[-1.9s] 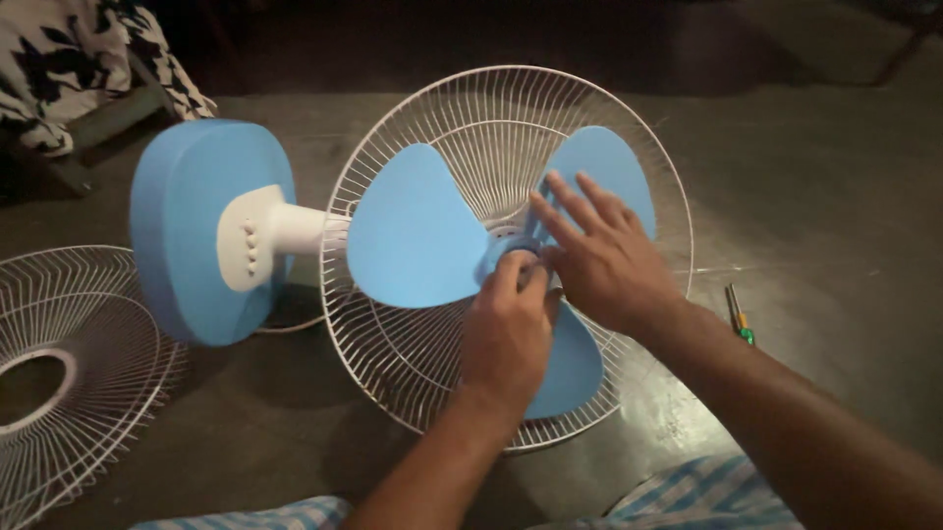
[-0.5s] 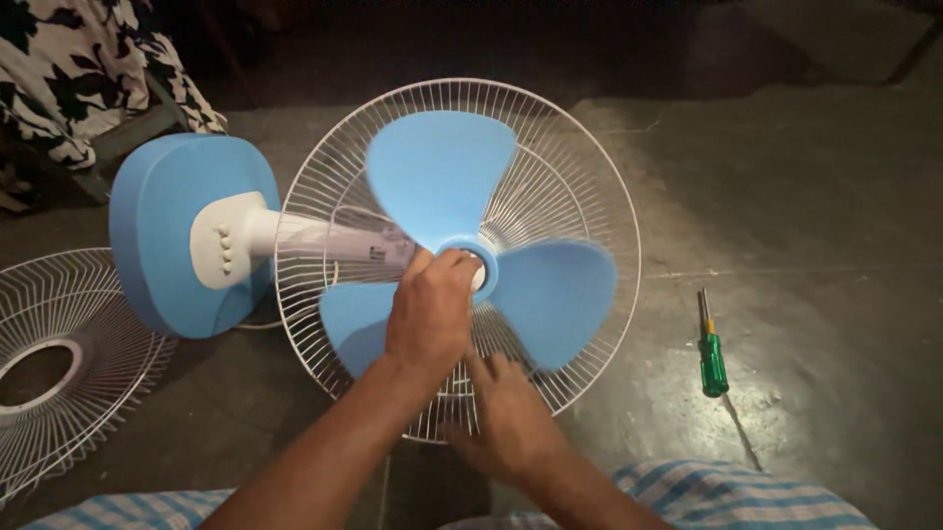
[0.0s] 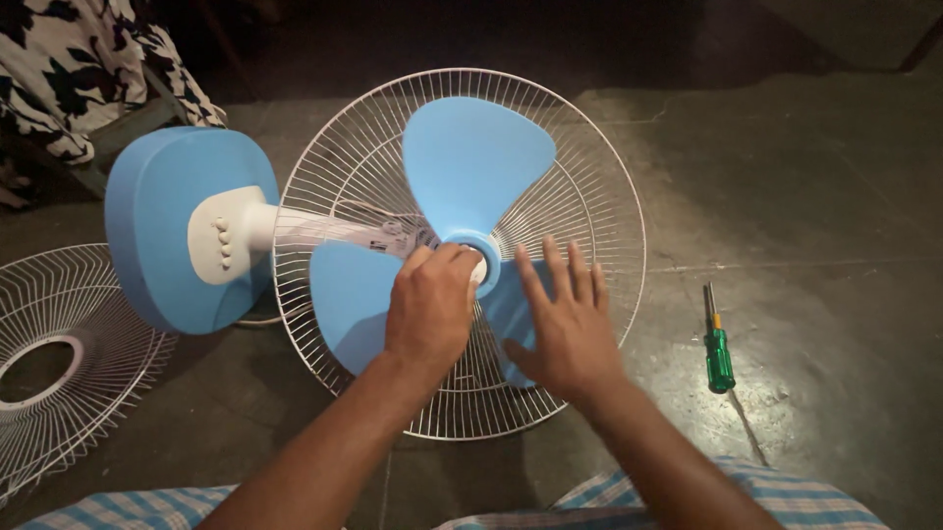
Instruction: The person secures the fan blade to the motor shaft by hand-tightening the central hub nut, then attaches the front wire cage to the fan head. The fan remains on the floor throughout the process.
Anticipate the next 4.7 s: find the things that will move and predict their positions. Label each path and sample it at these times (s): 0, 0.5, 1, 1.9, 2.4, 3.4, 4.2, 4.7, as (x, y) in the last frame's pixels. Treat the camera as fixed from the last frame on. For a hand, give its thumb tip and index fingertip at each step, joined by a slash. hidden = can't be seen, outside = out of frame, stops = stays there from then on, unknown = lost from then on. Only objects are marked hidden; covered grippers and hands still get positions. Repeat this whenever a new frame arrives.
right hand: (507, 344)/(519, 239) (442, 413)/(468, 327) (508, 346)/(523, 240) (508, 354)/(526, 233) (426, 455)/(444, 355) (433, 440)/(458, 336) (473, 412)/(494, 315) (480, 355)/(494, 257)

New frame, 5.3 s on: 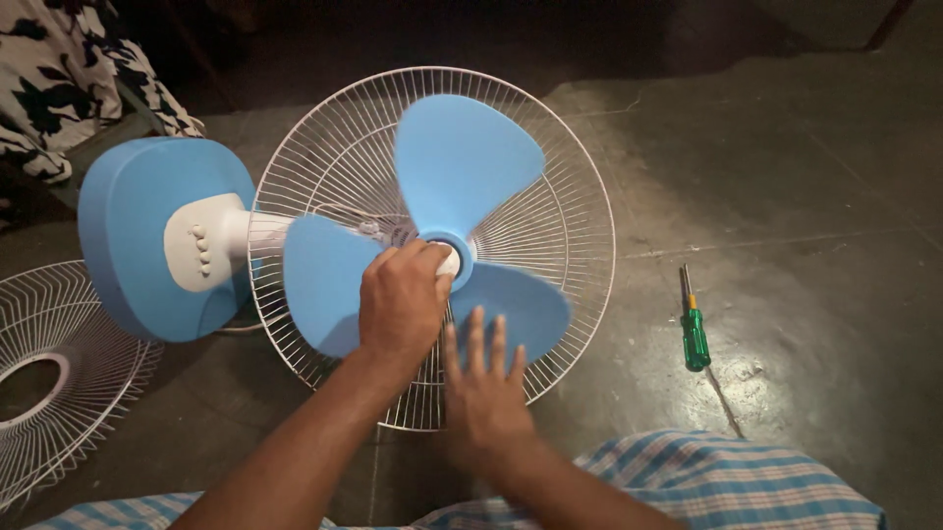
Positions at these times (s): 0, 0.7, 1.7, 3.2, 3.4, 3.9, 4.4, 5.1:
right hand: (435, 435)/(455, 328) (500, 368)/(502, 259) (486, 353)/(514, 246) (454, 355)/(480, 259) (487, 341)/(502, 211) (408, 452)/(434, 344) (471, 371)/(519, 263) (486, 344)/(509, 228)

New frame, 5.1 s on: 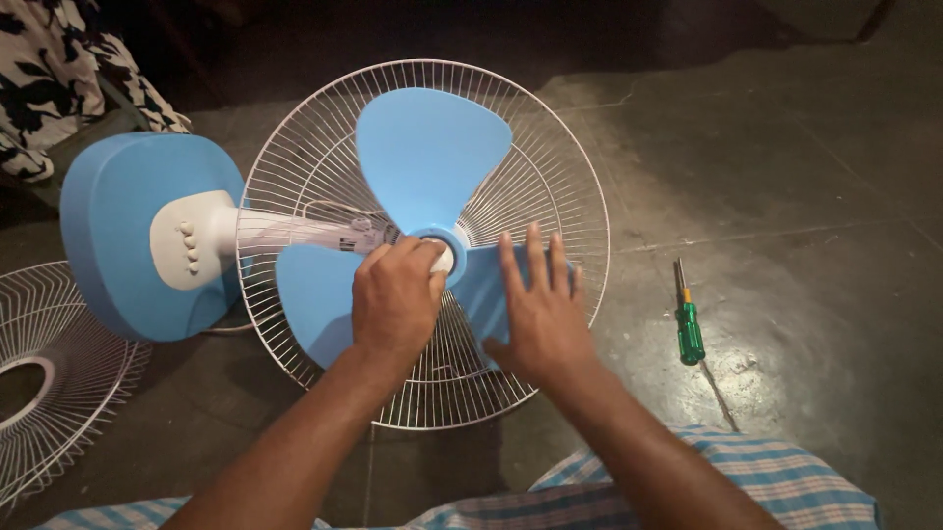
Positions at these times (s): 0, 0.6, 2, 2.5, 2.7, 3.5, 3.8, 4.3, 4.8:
right hand: (484, 342)/(506, 226) (464, 336)/(486, 235) (430, 438)/(454, 319) (460, 396)/(504, 291) (411, 456)/(454, 337) (450, 444)/(456, 349) (438, 382)/(459, 297) (456, 430)/(489, 299) (460, 348)/(478, 215)

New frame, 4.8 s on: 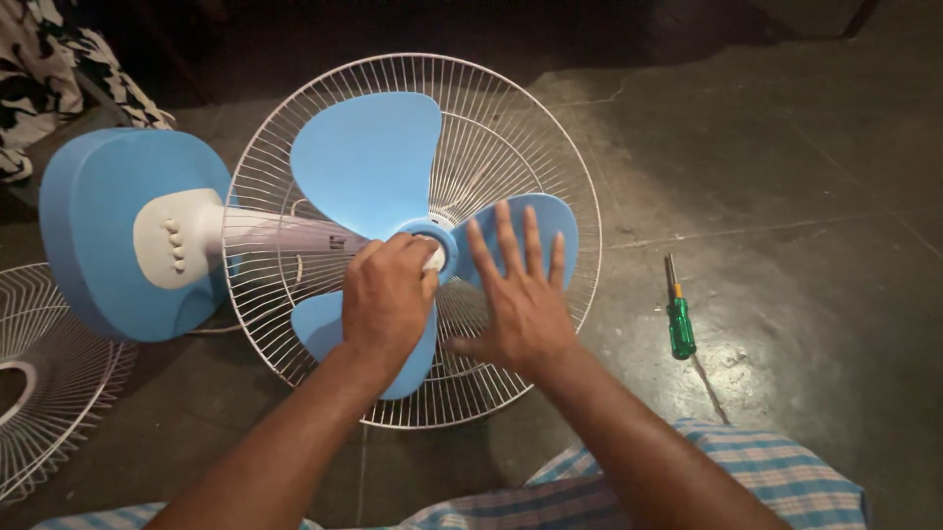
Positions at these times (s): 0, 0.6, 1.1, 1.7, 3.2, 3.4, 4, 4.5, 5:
right hand: (454, 348)/(471, 214) (396, 463)/(398, 369) (474, 313)/(490, 200) (419, 422)/(420, 356) (444, 334)/(456, 328) (428, 342)/(445, 339) (474, 322)/(476, 317) (470, 297)/(480, 300) (476, 263)/(490, 222)

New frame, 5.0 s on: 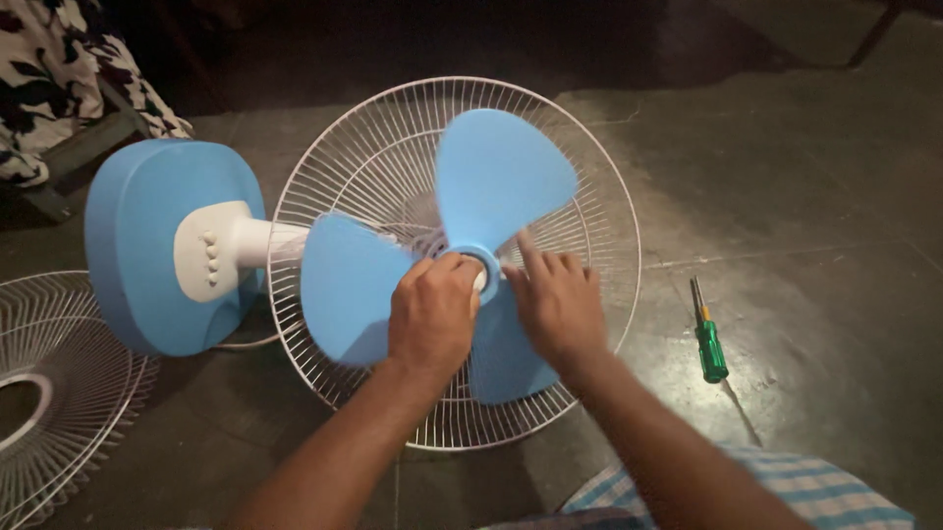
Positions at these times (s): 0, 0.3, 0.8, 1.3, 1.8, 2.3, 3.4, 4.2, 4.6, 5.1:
right hand: (508, 276)/(522, 236) (458, 338)/(466, 332) (499, 239)/(506, 193) (448, 349)/(453, 342) (485, 246)/(492, 189) (450, 357)/(454, 356) (458, 354)/(457, 353) (507, 256)/(505, 214) (492, 393)/(512, 333) (501, 262)/(507, 245)

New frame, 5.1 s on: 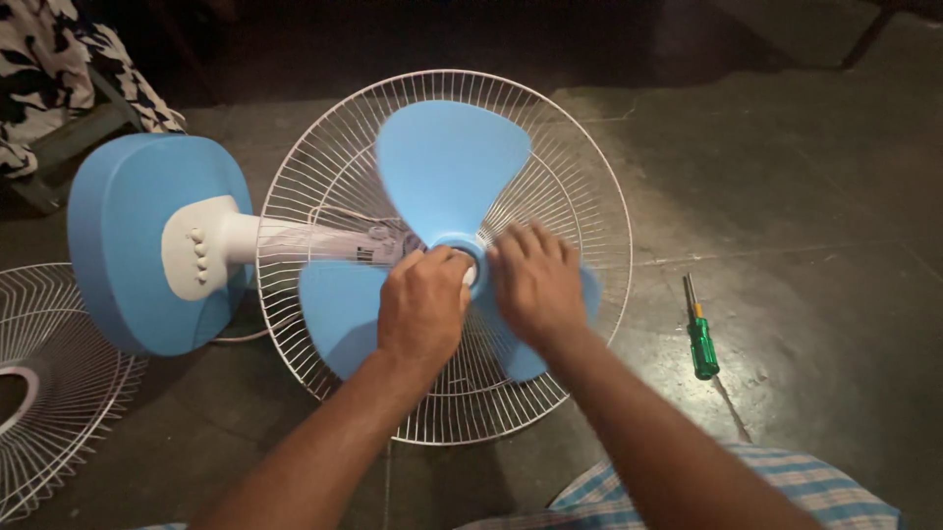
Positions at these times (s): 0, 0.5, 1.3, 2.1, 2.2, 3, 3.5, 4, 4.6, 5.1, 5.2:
right hand: (494, 255)/(501, 239) (433, 351)/(446, 341) (464, 339)/(471, 347) (517, 292)/(502, 267) (508, 324)/(497, 300) (506, 253)/(494, 230) (488, 330)/(489, 327) (509, 259)/(521, 227) (517, 290)/(498, 253) (466, 327)/(474, 312) (463, 331)/(472, 318)

